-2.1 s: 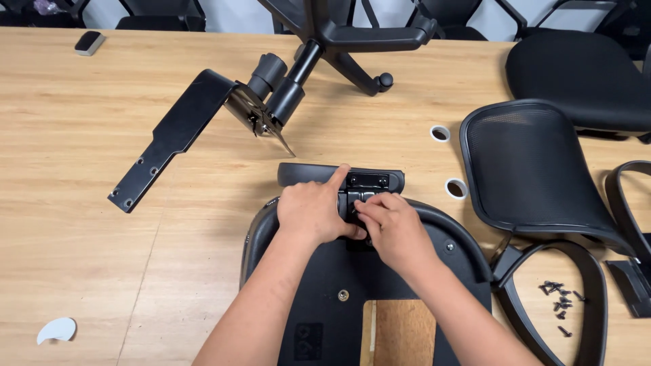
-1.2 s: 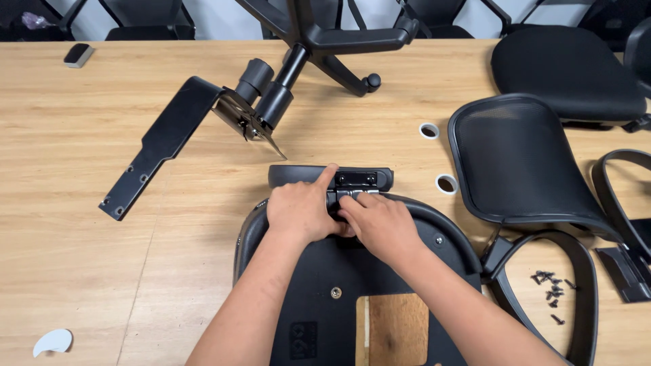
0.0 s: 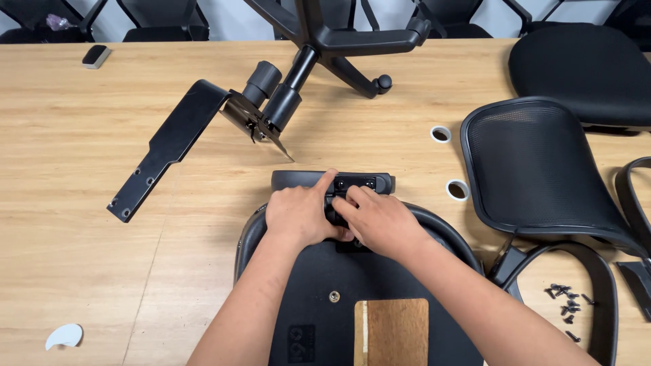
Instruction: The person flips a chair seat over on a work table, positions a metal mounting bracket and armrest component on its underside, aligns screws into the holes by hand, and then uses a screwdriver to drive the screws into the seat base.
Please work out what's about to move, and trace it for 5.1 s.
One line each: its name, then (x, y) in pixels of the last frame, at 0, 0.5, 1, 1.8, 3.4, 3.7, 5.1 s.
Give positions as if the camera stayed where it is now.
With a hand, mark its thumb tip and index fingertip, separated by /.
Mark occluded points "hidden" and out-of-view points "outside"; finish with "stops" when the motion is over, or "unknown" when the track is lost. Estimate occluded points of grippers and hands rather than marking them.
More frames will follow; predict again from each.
black loop armrest with metal bracket: (344, 183) (345, 183) (344, 182) (345, 182) (344, 185) (344, 178) (348, 166)
left hand: (350, 244)/(329, 169) (350, 246)/(329, 170) (350, 245)/(329, 169) (351, 248)/(329, 169) (349, 249)/(328, 170) (349, 240)/(328, 163) (355, 231)/(329, 147)
right hand: (349, 223)/(348, 210) (339, 214)/(354, 213) (344, 222)/(352, 211) (342, 216)/(355, 211) unknown

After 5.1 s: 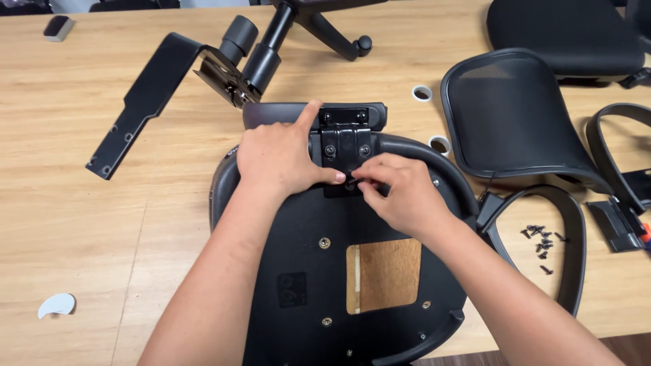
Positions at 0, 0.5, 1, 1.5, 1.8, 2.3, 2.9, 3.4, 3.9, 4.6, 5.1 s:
small black screw: (351, 179) (344, 180) (344, 182) (344, 183) (343, 184) hidden hidden hidden (344, 188) (339, 188) hidden
left hand: (342, 187)/(312, 101) (340, 188)/(310, 100) (328, 190)/(313, 101) (329, 190)/(313, 101) (328, 190)/(312, 102) (329, 191)/(312, 103) (330, 192)/(312, 103) (328, 191)/(311, 103) (328, 192)/(311, 105) (324, 192)/(305, 106) (321, 193)/(302, 106)
right hand: (362, 185)/(356, 175) (349, 193)/(343, 182) (335, 193)/(358, 180) (343, 193)/(363, 187) (341, 196)/(362, 183) (339, 191)/(357, 182) (342, 193)/(354, 186) (347, 200)/(355, 186) (342, 196)/(362, 188) (344, 202)/(350, 189) (336, 194)/(345, 181)

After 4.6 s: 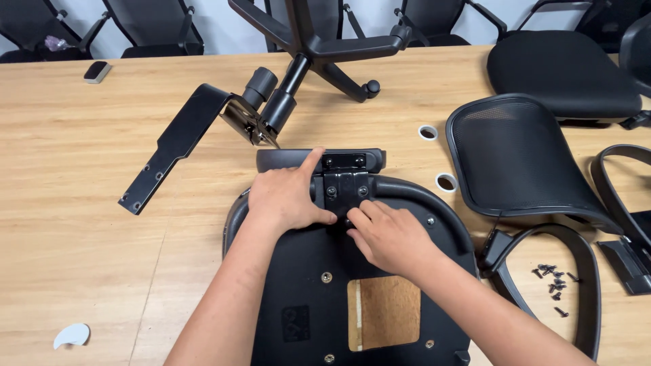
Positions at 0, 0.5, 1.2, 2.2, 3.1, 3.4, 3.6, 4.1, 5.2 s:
left hand: (333, 226)/(316, 146) (331, 227)/(314, 146) (330, 226)/(313, 148) (330, 227)/(312, 148) (327, 227)/(313, 149) (328, 229)/(312, 149) (327, 230)/(312, 149) (319, 217)/(314, 148) (322, 209)/(312, 148)
right hand: (352, 235)/(358, 223) (344, 228)/(353, 215) (340, 225)/(364, 225) (340, 226)/(359, 226) (329, 199)/(336, 192) (325, 200)/(339, 191) (326, 200)/(339, 192) (331, 208)/(332, 195) (325, 201)/(344, 196)

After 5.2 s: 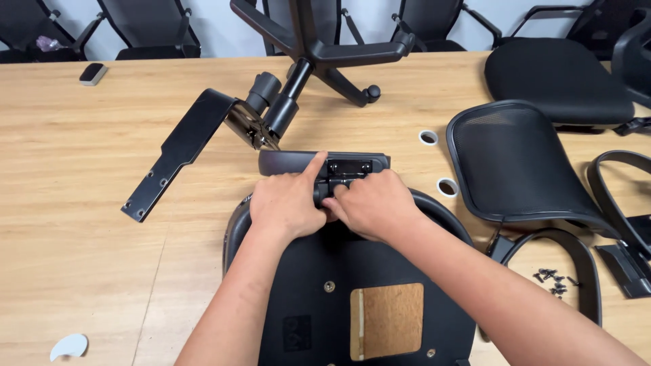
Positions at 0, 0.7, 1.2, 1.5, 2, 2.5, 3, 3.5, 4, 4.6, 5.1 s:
left hand: (329, 212)/(319, 150) (331, 216)/(316, 151) (335, 215)/(319, 151) (334, 213)/(319, 149) (336, 214)/(319, 150) (339, 217)/(318, 152) (345, 201)/(319, 153) (343, 196)/(332, 152) (343, 219)/(334, 164) (337, 214)/(327, 163) (334, 210)/(304, 167)
right hand: (332, 203)/(351, 198) (336, 202)/(349, 197) (336, 204)/(344, 195) (334, 197)/(344, 188) (337, 199)/(346, 193) (337, 198)/(335, 182) (362, 188)/(360, 173) (368, 193)/(365, 181) (381, 196)/(375, 177) (415, 218)/(420, 186) (434, 240)/(447, 226)

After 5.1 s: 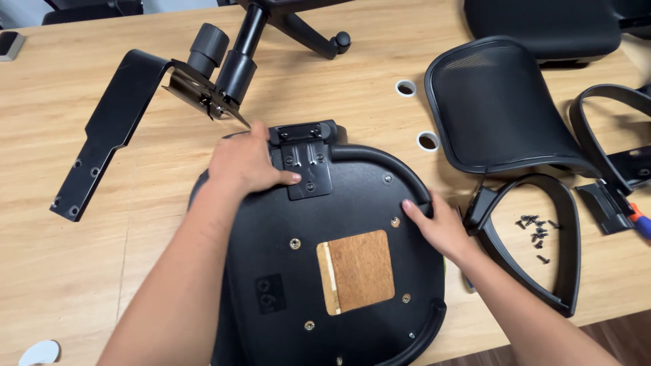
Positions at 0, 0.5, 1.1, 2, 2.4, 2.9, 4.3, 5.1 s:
black chair seat with wooden patch: (320, 262) (314, 255) (281, 293) (258, 273) (283, 269) (285, 280) (324, 301) (315, 295)
black loop armrest with metal bracket: (295, 135) (264, 132) (168, 213) (108, 236) (149, 332) outside outside hidden
black loop armrest with metal bracket: (526, 230) (526, 230) (526, 230) (526, 230) (526, 230) (526, 230) hidden (525, 204)
left hand: (297, 181)/(260, 137) (273, 182)/(237, 126) (195, 230)/(140, 227) (211, 176)/(175, 157) (185, 192)/(157, 206) (160, 257)/(138, 289) (233, 315)/(194, 304) (284, 213)/(259, 190)
right hand: (406, 201)/(419, 185) (406, 232)/(405, 231) (393, 226)/(389, 220) (374, 278)/(370, 291) (391, 222)/(395, 215) (382, 222)/(389, 207) (392, 237)/(412, 213) (463, 202)/(478, 202)

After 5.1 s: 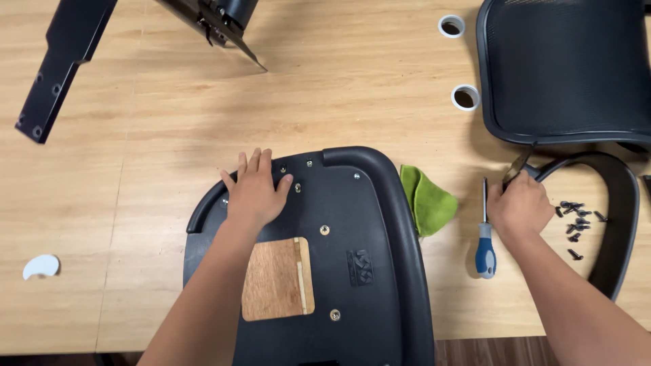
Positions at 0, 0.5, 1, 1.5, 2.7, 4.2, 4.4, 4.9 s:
black loop armrest with metal bracket: (575, 208) (568, 211) outside (284, 93) (224, 138) (275, 151) (273, 154) (268, 154)
left hand: (286, 177)/(262, 149) (301, 174)/(281, 146) (315, 176)/(296, 151) (303, 192)/(285, 146) (317, 203)/(286, 154) (306, 209)/(275, 152) stops
right hand: (493, 185)/(511, 188) (531, 191)/(547, 196) outside (379, 162)/(378, 161) (321, 161)/(306, 136) (336, 206)/(350, 111) (336, 206)/(349, 111) (332, 204)/(342, 117)

